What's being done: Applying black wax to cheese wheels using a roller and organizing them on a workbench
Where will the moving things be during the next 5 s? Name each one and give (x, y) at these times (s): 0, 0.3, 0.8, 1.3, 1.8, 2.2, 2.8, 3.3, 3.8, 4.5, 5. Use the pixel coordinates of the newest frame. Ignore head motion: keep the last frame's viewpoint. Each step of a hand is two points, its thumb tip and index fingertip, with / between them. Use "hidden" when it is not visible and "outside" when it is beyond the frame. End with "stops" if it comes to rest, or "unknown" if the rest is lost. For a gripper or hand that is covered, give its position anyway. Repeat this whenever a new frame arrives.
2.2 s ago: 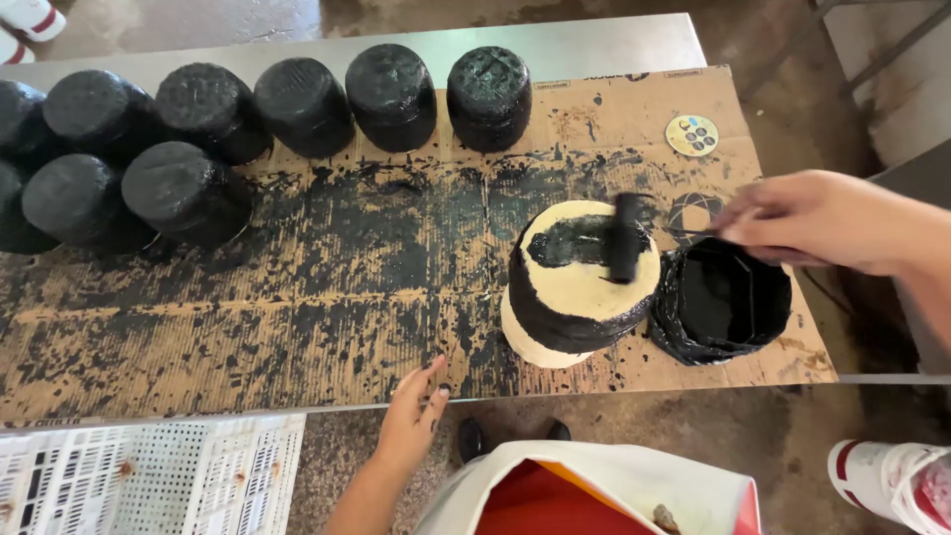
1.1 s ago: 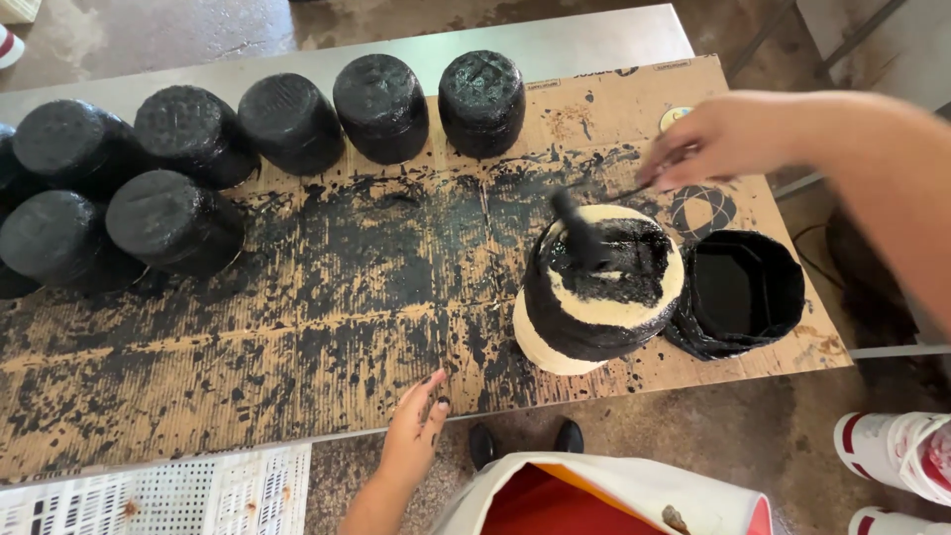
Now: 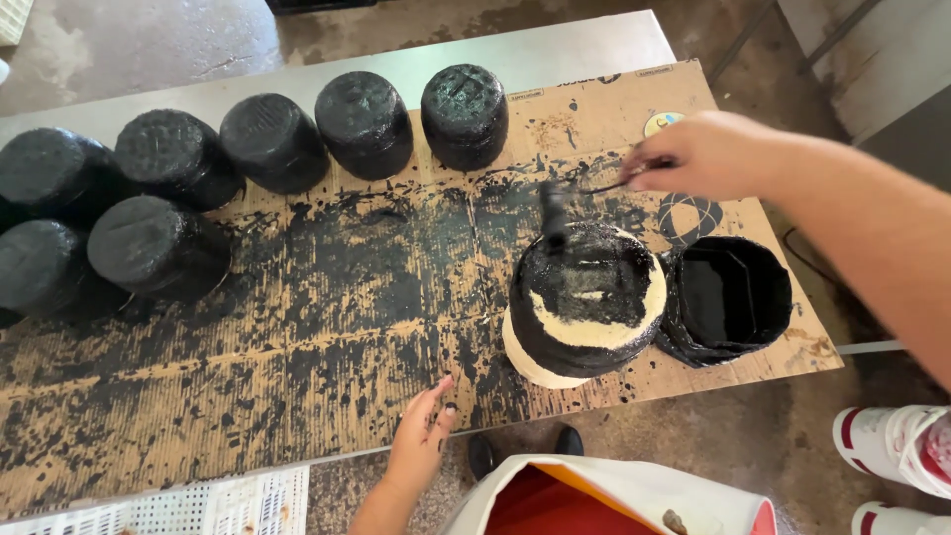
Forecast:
small paint roller: (562, 211) (582, 211) (658, 231) (638, 261) (614, 318) (547, 316) (613, 265) (639, 257) (668, 274) (618, 285) (588, 328)
left hand: (454, 404)/(451, 379) (452, 406)/(451, 383) (454, 400)/(452, 377) (450, 398)/(452, 376) (431, 403)/(437, 375) (428, 397)/(436, 368) (410, 402)/(420, 373) (407, 406)/(417, 373) (424, 396)/(429, 366) (466, 389)/(470, 362) (469, 402)/(464, 371)
right hand: (631, 187)/(624, 188) (653, 177)/(650, 181) (754, 226)/(739, 215) (742, 266)/(726, 247) (733, 379)/(735, 371) (660, 361)/(659, 364) (707, 285)/(710, 273) (740, 272)/(764, 275) (739, 345)/(739, 324) (754, 333)/(715, 301) (702, 357)/(682, 341)

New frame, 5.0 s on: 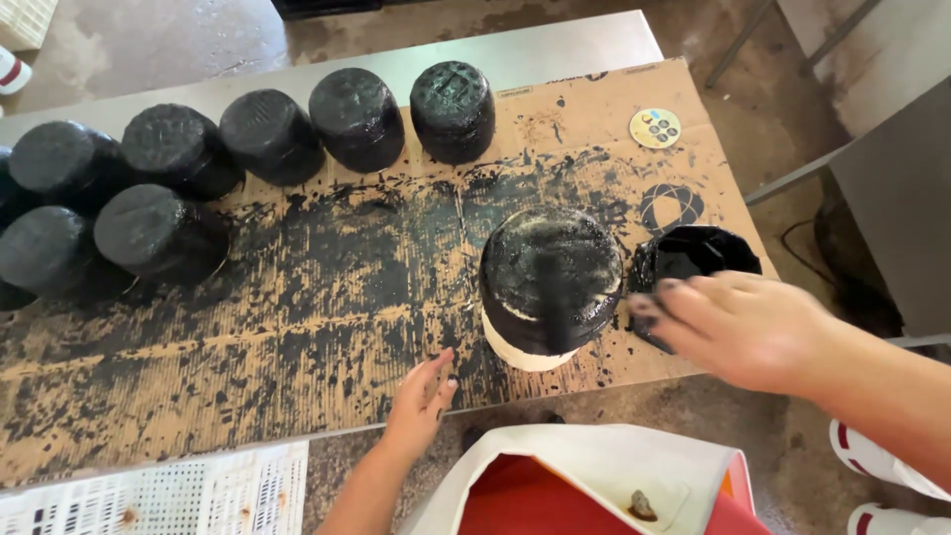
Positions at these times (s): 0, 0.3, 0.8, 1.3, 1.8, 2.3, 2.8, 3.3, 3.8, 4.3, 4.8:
small paint roller: (562, 302) (526, 310) (590, 284) (591, 205) (716, 225) (767, 301) (737, 328) (729, 319) (747, 324) stops
black-waxed cheese wheel: (550, 278) (550, 278) (550, 278) (550, 278) (550, 278) (550, 278) (550, 278) (550, 278) (550, 278) (564, 273) (568, 267)
left hand: (454, 378)/(452, 351) (457, 375)/(457, 348) (466, 383)/(463, 356) (471, 393)/(464, 366) (470, 397)/(467, 374) (489, 386)/(483, 363) (477, 383)/(475, 362) (460, 338)/(482, 334) (464, 324)/(506, 324) (463, 312)/(517, 316) (469, 296)/(511, 294)
right hand: (668, 327)/(649, 312) (638, 330)/(610, 307) (675, 294)/(690, 291) (669, 219)/(656, 204) (795, 265)/(784, 237) (755, 358)/(764, 346) (727, 374)/(736, 366) (724, 365)/(734, 358) (771, 355)/(778, 337) (613, 231)/(599, 268) (616, 236)/(603, 271)

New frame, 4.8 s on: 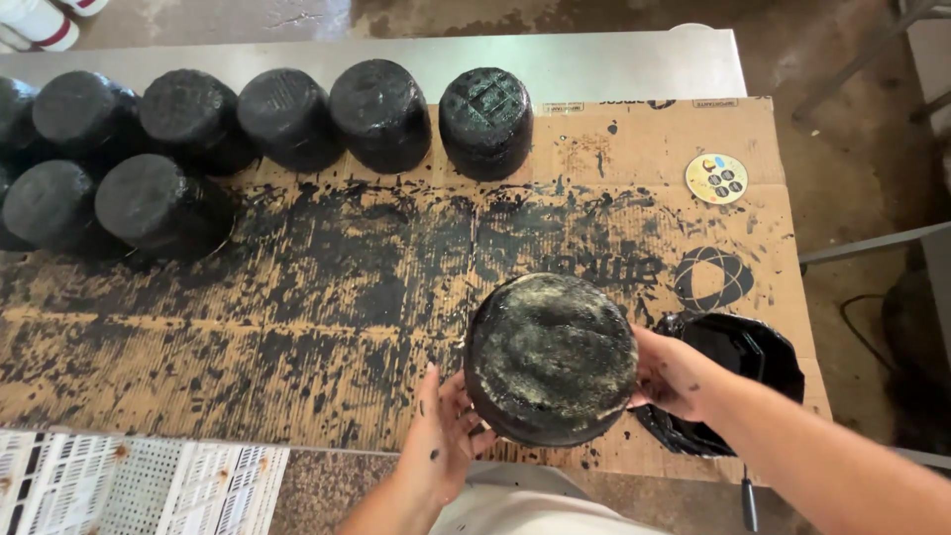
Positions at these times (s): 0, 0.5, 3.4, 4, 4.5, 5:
black-waxed cheese wheel: (551, 358) (611, 197) hidden hidden hidden hidden
left hand: (430, 369)/(483, 369) (525, 184)/(546, 189) outside outside outside outside
right hand: (622, 322)/(599, 356) (673, 201)/(660, 211) unknown

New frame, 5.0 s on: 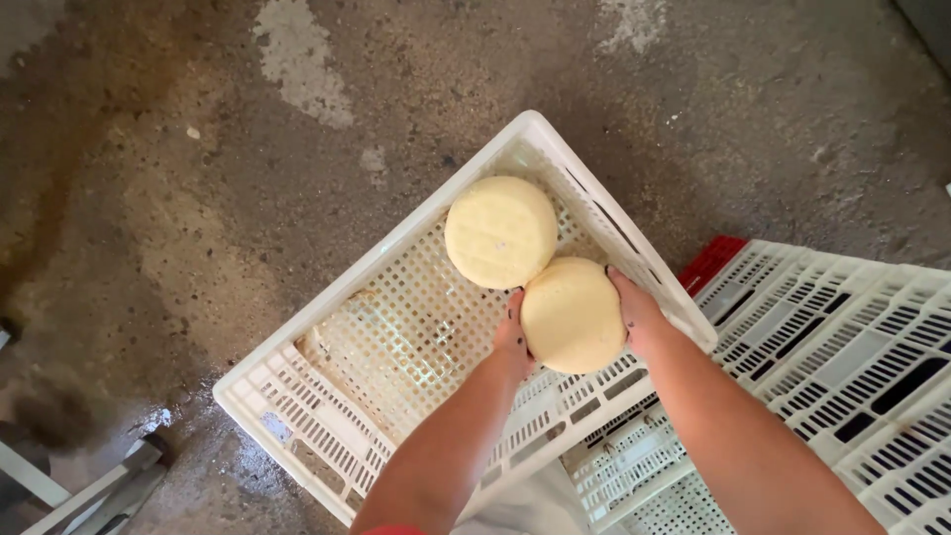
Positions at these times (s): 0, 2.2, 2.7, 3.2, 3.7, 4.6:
pale yellow cheese wheel: (572, 315) outside outside outside outside outside
left hand: (525, 290)/(526, 305) outside outside outside outside outside

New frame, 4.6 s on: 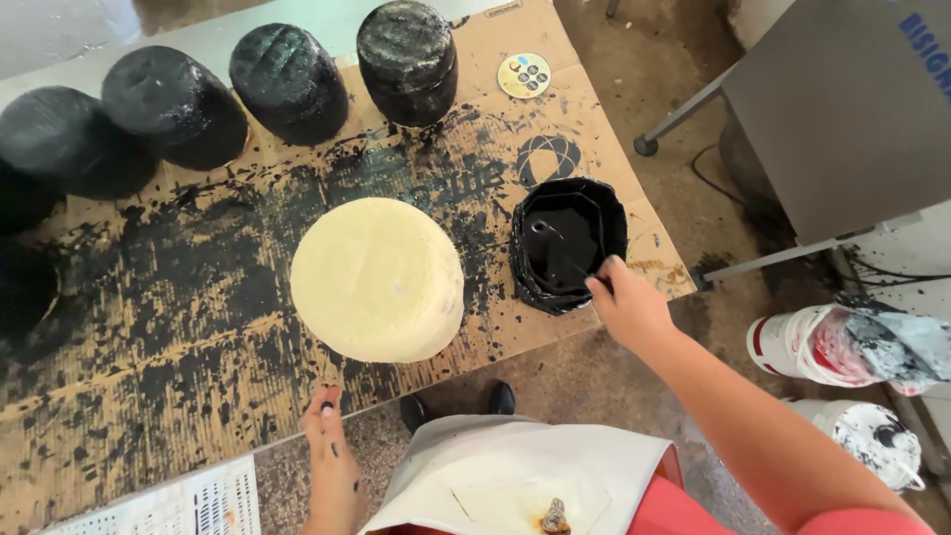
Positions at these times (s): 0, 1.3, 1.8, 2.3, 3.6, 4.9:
small paint roller: (557, 250) (563, 240) (585, 242) (528, 256) (331, 310) (369, 340)
left hand: (322, 402)/(325, 388) (327, 406)/(310, 376) (328, 397)/(311, 366) (271, 424)/(261, 394) (182, 467)/(192, 431) (183, 459)/(198, 427)
right hand: (592, 282)/(607, 288) (599, 269)/(612, 278) (622, 279)/(633, 298) (599, 303)/(578, 287) (385, 384)/(391, 384) (408, 399)/(422, 407)

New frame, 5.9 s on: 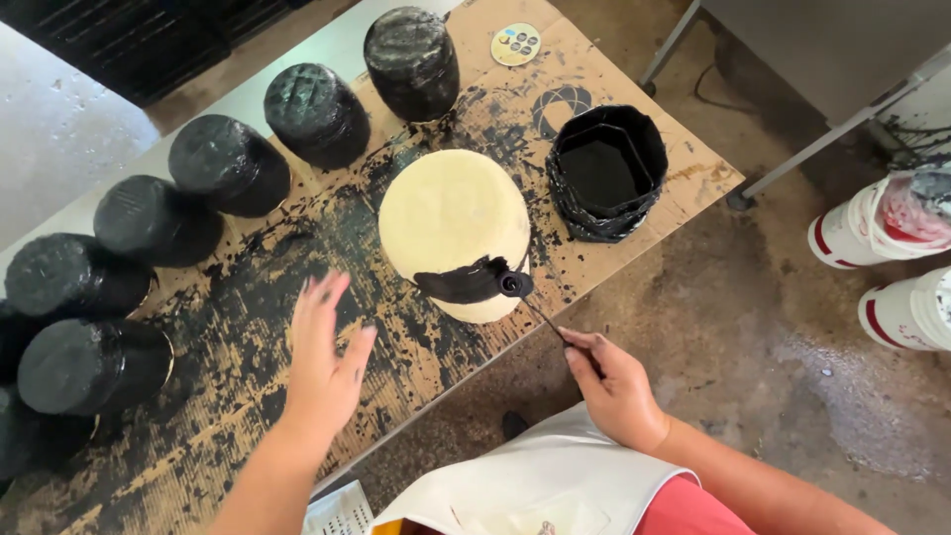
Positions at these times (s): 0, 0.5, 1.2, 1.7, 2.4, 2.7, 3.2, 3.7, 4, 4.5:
small paint roller: (516, 287) (499, 277) (494, 265) (501, 259) (508, 173) (526, 236) (532, 209) (536, 210) (537, 232) (525, 242)
left hand: (367, 320)/(345, 276) (465, 191)/(461, 149) (456, 189)/(449, 149) (454, 194)/(434, 151) (456, 190)/(440, 155) (459, 189)/(441, 146) (461, 186)/(441, 148) (463, 179)/(443, 142) (470, 181)/(448, 145) (467, 173)/(438, 149)
right hand: (574, 351)/(565, 333) (560, 356)/(548, 344) (543, 341)/(534, 324) (543, 331)/(542, 319) (565, 235)/(554, 225) (586, 279)/(579, 277) (580, 256)/(582, 266) (583, 259)/(580, 261) (587, 275)/(582, 277) (585, 293)/(579, 294)

